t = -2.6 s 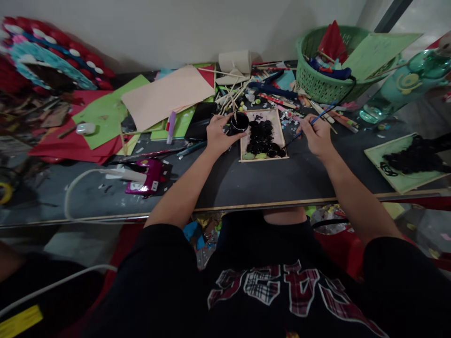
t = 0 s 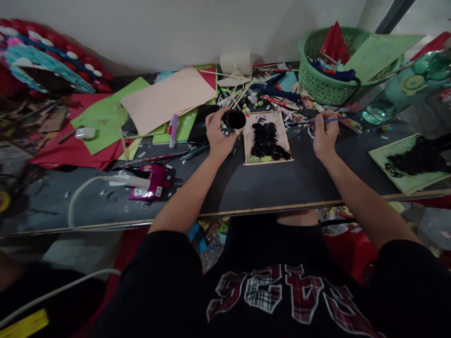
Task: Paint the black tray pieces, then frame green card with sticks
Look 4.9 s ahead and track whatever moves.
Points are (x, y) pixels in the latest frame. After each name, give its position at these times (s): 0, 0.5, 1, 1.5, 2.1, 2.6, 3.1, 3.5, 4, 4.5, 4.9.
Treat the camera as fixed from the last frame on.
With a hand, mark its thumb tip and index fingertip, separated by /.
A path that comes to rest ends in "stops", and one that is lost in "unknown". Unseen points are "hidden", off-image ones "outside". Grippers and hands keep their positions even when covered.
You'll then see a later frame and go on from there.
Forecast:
blue paintbrush: (326, 121) (275, 116) (288, 114) (267, 115) (298, 115) (294, 130) (291, 132) (294, 129) (292, 130) stops
right hand: (321, 113)/(317, 118) (259, 117)/(258, 118) (277, 111)/(273, 115) (248, 121)/(253, 121) (290, 111)/(286, 114) (284, 133)/(279, 140) (279, 135)/(277, 144) (285, 133)/(282, 142) (280, 130)/(283, 138) (279, 130)/(282, 141) (281, 133)/(280, 142)

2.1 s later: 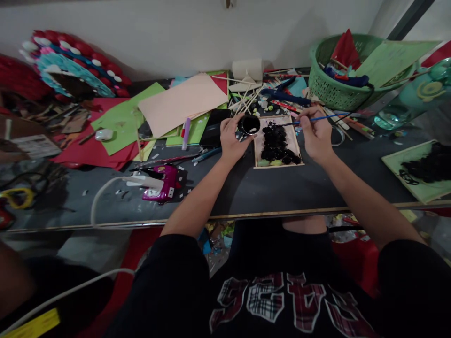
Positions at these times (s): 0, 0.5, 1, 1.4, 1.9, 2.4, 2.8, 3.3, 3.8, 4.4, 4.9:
blue paintbrush: (311, 120) (305, 135) (303, 136) (306, 134) (304, 134) (303, 135) (301, 135) (314, 133) (288, 133) (315, 144) (309, 154)
left hand: (259, 135)/(245, 115) (256, 134)/(242, 115) (256, 133)/(242, 115) (256, 133)/(241, 116) (256, 134)/(242, 116) (257, 135)/(242, 116) (257, 136)/(242, 117) (257, 133)/(242, 117) (257, 134)/(246, 117) (252, 129)/(235, 115) (252, 129)/(236, 115)
right hand: (304, 117)/(299, 119) (295, 138)/(290, 145) (291, 140)/(288, 148) (297, 138)/(293, 147) (292, 134)/(293, 142) (291, 135)/(293, 145) (293, 137)/(291, 146) (305, 130)/(300, 141) (273, 130)/(270, 134) (305, 139)/(296, 147) (295, 154)/(291, 162)

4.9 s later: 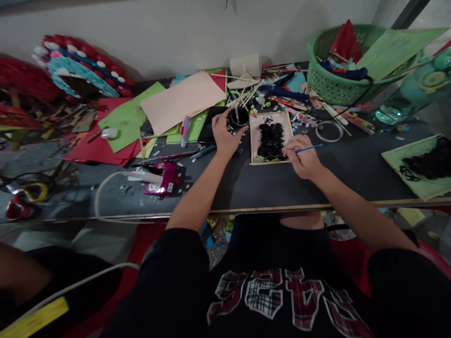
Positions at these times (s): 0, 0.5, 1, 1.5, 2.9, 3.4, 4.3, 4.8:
blue paintbrush: (303, 149) (300, 149) (305, 147) (306, 138) (302, 139) (296, 139) (295, 146) (295, 147)
right hand: (288, 150)/(285, 158) (286, 150)/(285, 157) (294, 147)/(291, 155) (289, 140)/(290, 150) (285, 143)/(286, 151) (280, 145)/(282, 150) (281, 151)/(284, 154) (283, 149)/(284, 154)

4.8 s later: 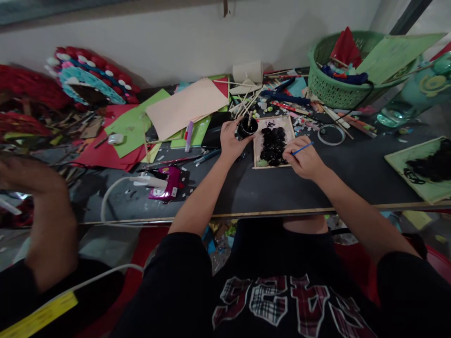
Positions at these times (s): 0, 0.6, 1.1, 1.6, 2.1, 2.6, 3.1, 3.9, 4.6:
blue paintbrush: (298, 151) (308, 138) (309, 141) (314, 138) (311, 139) (313, 138) (310, 139) (311, 141) (310, 144)
right hand: (286, 153)/(287, 158) (298, 142)/(294, 150) (299, 142)/(293, 149) (302, 141)/(295, 151) (300, 142)/(295, 151) (302, 141)/(295, 148) (299, 143)/(293, 151) stops

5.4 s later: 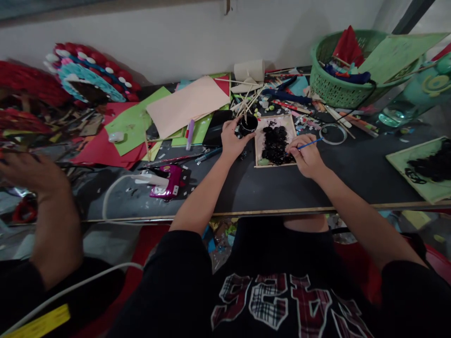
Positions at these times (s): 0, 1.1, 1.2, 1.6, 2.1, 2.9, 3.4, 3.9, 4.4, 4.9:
blue paintbrush: (304, 146) (309, 141) (306, 144) (297, 156) (301, 156) (316, 144) (306, 139) (309, 137) (276, 118) (312, 104)
right hand: (290, 149)/(287, 154) (297, 142)/(290, 151) (295, 143)/(290, 151) (285, 156)/(283, 158) (286, 157)/(283, 157) (303, 145)/(295, 150) (294, 141)/(291, 149) (302, 133)/(297, 143) (258, 121)/(260, 122) (299, 107)/(287, 117)

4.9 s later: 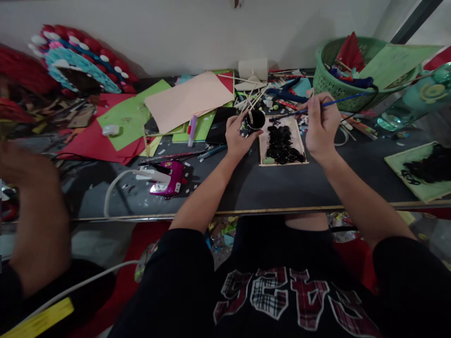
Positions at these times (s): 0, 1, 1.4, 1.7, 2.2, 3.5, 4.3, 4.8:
blue paintbrush: (323, 105) (285, 126) (293, 125) (287, 129) (294, 131) (289, 124) (298, 123) (299, 123)
right hand: (311, 107)/(296, 117) (271, 131)/(274, 140) (279, 127)/(282, 138) (276, 127)/(277, 137) (270, 136)/(284, 141) (276, 143)/(282, 140) (279, 139)/(288, 137) (278, 138)/(287, 137)

